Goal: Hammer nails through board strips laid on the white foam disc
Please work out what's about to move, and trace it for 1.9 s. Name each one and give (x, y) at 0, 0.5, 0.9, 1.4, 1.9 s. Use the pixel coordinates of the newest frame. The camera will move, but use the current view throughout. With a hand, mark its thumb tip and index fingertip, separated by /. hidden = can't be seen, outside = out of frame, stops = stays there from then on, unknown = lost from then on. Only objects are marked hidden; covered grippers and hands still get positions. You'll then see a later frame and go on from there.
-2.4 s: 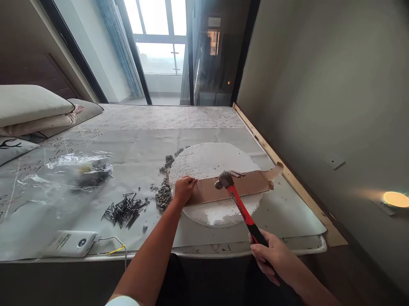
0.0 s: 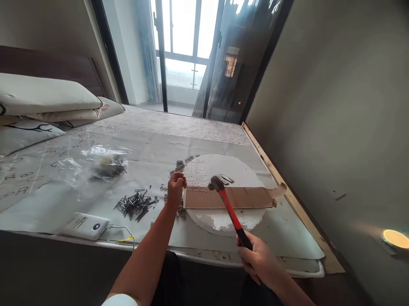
claw hammer with red and black handle: (231, 210) (251, 233) (286, 239) (284, 225) (281, 227)
left hand: (183, 181)/(183, 177) (169, 210)/(171, 208) (177, 202)/(179, 196) (185, 200)/(187, 193) (184, 201)/(187, 193)
right hand: (237, 250)/(239, 247) (262, 276)/(262, 278) (304, 277)/(299, 268) (287, 243)/(290, 244) (286, 233)/(282, 234)

